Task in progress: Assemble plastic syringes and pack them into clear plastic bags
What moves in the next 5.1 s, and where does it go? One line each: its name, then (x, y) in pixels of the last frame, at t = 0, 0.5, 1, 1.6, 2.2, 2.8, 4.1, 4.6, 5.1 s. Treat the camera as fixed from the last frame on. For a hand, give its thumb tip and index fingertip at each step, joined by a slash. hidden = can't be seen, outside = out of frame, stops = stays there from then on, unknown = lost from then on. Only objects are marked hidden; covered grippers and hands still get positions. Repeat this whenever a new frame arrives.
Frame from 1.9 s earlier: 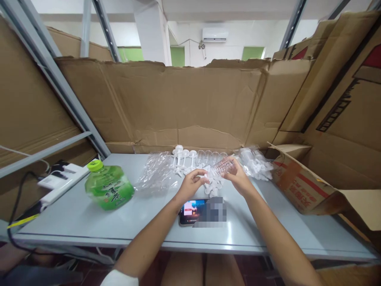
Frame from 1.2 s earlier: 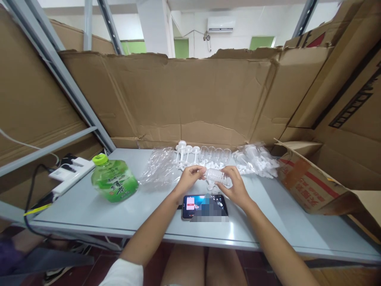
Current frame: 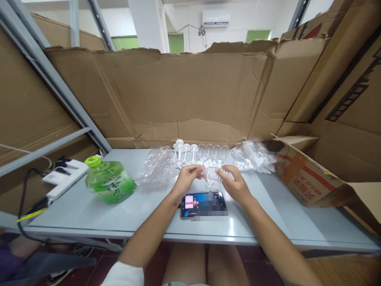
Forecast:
clear syringe barrel: (214, 174) (215, 172) (219, 188) (221, 187) (221, 188) (223, 203) (225, 193) stops
white syringe nozzle: (202, 172) (201, 169) (201, 178) (204, 179) (202, 182) hidden (208, 184) (212, 186) (209, 187)
left hand: (205, 167)/(206, 169) (205, 170)/(206, 167) (206, 179)/(203, 181) (207, 177)/(205, 185) (209, 189)/(209, 181) (209, 195)/(218, 194) (210, 184)/(209, 184) (213, 191)/(213, 184) (208, 190)/(203, 192)
right hand: (224, 176)/(215, 172) (222, 177)/(217, 167) (216, 194)/(218, 181) (220, 193)/(223, 180) (221, 195)/(222, 182) (228, 198)/(221, 199) (227, 193)/(223, 191) (231, 189)/(230, 198) (223, 199)/(223, 190)

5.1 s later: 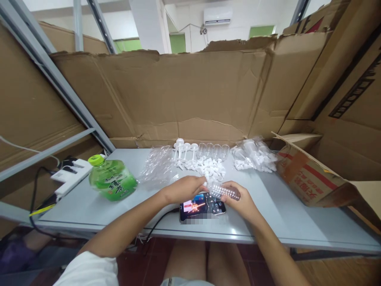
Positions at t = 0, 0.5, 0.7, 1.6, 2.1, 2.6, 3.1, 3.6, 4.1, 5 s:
clear syringe barrel: (225, 191) (223, 191) (222, 189) (226, 190) (226, 189) (226, 187) (226, 198) (225, 188) (238, 225) (232, 181)
white syringe nozzle: (207, 185) (206, 186) (204, 183) (206, 182) (207, 182) (207, 179) (213, 195) (208, 184) (216, 222) (239, 163)
left hand: (206, 188)/(201, 191) (207, 188)/(203, 194) (208, 190)/(208, 189) (211, 184)/(211, 183) (212, 181)/(210, 181) (212, 181)/(212, 180) (211, 196)/(210, 197) (212, 183)/(208, 183) (215, 219)/(212, 224) (195, 158)/(193, 151)
right hand: (221, 197)/(222, 188) (225, 194)/(220, 185) (225, 194)/(221, 184) (223, 197)/(224, 185) (224, 194)/(224, 185) (224, 195)/(225, 182) (229, 193)/(222, 193) (222, 196)/(223, 182) (238, 216)/(228, 229) (236, 181)/(229, 174)

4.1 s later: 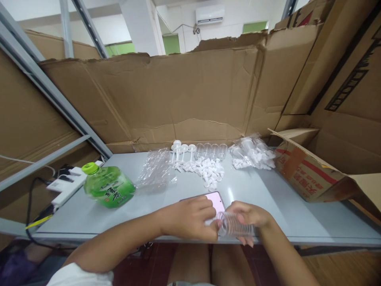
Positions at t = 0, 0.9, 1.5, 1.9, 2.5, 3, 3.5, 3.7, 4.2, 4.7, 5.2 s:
clear syringe barrel: (237, 227) (230, 181) (245, 170) (247, 175) (238, 191) (236, 187) (231, 179) (230, 178) (226, 181) (227, 180) (212, 169)
white syringe plunger: (192, 152) (192, 150) (201, 149) (216, 179) (221, 190) (222, 190) (218, 181) (218, 181) (214, 184) (214, 184) (206, 180)
white syringe nozzle: (214, 225) (237, 163) (267, 169) (271, 173) (267, 189) (262, 176) (257, 176) (255, 173) (252, 174) (251, 174) (224, 147)
left hand: (214, 222)/(211, 227) (193, 159)/(191, 152) (190, 156)/(193, 152) (205, 192)/(209, 177) (218, 200)/(219, 179) (227, 208)/(222, 186) (208, 179)/(217, 179) (214, 189)/(224, 170) (206, 186)/(213, 182) (207, 188)/(207, 179) (202, 202)/(198, 179)
right hand: (236, 217)/(227, 232) (234, 181)/(227, 174) (245, 175)/(248, 168) (248, 181)/(249, 178) (237, 200)/(237, 181) (234, 193)/(231, 178) (226, 181)/(224, 172) (229, 175)/(228, 169) (221, 185)/(225, 172) (219, 185)/(220, 170) (205, 187)/(203, 173)

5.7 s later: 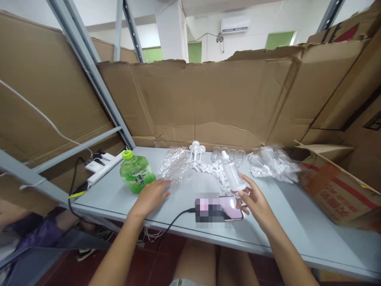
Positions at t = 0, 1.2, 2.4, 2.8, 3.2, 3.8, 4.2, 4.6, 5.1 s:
clear syringe barrel: (232, 175) (199, 199) hidden (232, 173) (232, 188) (219, 191) (217, 198) (225, 196) (269, 182)
white syringe plunger: (237, 186) (210, 204) hidden hidden hidden hidden hidden (238, 186) (280, 174)
white syringe nozzle: (225, 156) (181, 192) hidden hidden hidden hidden hidden hidden hidden
clear plastic bag: (173, 171) (177, 179) (195, 164) (220, 166) (229, 186) (233, 183) (238, 180) (244, 181) (281, 165)
left hand: (170, 190)/(173, 183) (173, 185)/(175, 186) (231, 192)/(233, 194) (220, 197)/(234, 186) (220, 188)/(227, 178) (221, 180)/(218, 179) (224, 183)/(216, 181) (233, 176)/(229, 183) (229, 188)/(232, 178)
right hand: (239, 189)/(239, 175) (219, 208)/(205, 194) (237, 203)/(230, 192) (251, 197)/(249, 184) (251, 201)/(241, 186) (303, 212)/(266, 186) (287, 201)/(270, 167) (237, 189)/(234, 177) (272, 175)/(274, 168)

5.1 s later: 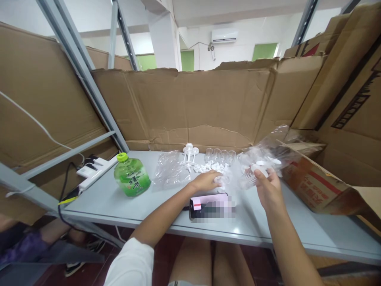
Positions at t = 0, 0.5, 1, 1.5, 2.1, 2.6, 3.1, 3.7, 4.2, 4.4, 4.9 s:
clear syringe barrel: (253, 176) (259, 178) (266, 183) (271, 185) (270, 185) (261, 188) (243, 185) (263, 190) (267, 192) (268, 193) (270, 196)
white syringe plunger: (262, 168) (267, 170) (273, 174) (276, 177) (270, 183) (262, 187) (249, 187) (265, 181) (270, 182) (270, 183) (272, 186)
clear plastic bag: (262, 160) (267, 163) (272, 167) (276, 170) (266, 175) (256, 181) (238, 181) (260, 180) (265, 178) (267, 179) (268, 182)
small white plastic tip: hidden hidden hidden hidden (218, 187) (214, 169) (225, 174) (249, 184) (249, 201) (250, 203) (253, 205)
left hand: (220, 185)/(223, 176) (221, 183)/(224, 179) (219, 192)/(220, 181) (217, 189)/(218, 184) (217, 190)/(221, 184) (218, 174)/(220, 169) (226, 180)/(237, 174) (218, 177)/(222, 175) (221, 188)/(231, 180) (224, 190)/(232, 185) (226, 192)/(233, 181)
right hand: (255, 169)/(257, 164) (259, 173)/(263, 166) (266, 177)/(269, 170) (269, 179)/(272, 174) (263, 187)/(270, 175) (258, 191)/(262, 179) (246, 193)/(250, 181) (256, 186)/(262, 176) (261, 185)/(266, 178) (262, 187)/(267, 179) (263, 188)/(268, 180)

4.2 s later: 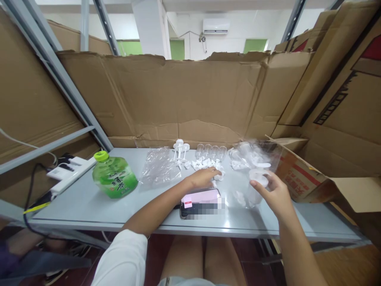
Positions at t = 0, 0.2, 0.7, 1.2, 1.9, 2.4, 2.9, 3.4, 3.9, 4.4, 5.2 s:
clear syringe barrel: (256, 187) (257, 188) (259, 190) (258, 191) (258, 192) (257, 189) (241, 184) (240, 184) (241, 185) (253, 180) (251, 187)
white syringe plunger: (259, 176) (259, 178) (261, 180) (260, 180) (260, 182) (260, 180) (241, 181) (240, 182) (241, 181) (256, 170) (252, 176)
clear plastic bag: (255, 173) (256, 174) (258, 177) (257, 177) (256, 178) (252, 178) (230, 176) (229, 176) (231, 176) (251, 169) (247, 179)
small white plastic tip: hidden hidden hidden hidden (214, 181) (211, 148) (207, 164) (208, 169) (221, 170) (237, 185) (239, 199)
small white plastic tip: hidden hidden hidden hidden hidden hidden hidden hidden hidden (206, 168) (214, 147)
left hand: (212, 184)/(222, 176) (216, 186)/(223, 180) (217, 187)/(224, 176) (207, 181)/(216, 178) (215, 187)/(217, 184) (210, 150)/(213, 147) (211, 170)/(213, 165) (211, 177)/(212, 170) (215, 168)/(216, 166) (206, 171)/(209, 170) (215, 152)/(219, 145)
right hand: (251, 180)/(256, 173) (252, 182)/(256, 174) (253, 183)/(257, 175) (253, 183)/(257, 176) (253, 184)/(257, 176) (250, 184)/(253, 175) (235, 190)/(236, 175) (235, 191)/(235, 176) (236, 189)/(237, 175) (249, 171)/(252, 164) (243, 178)/(246, 173)

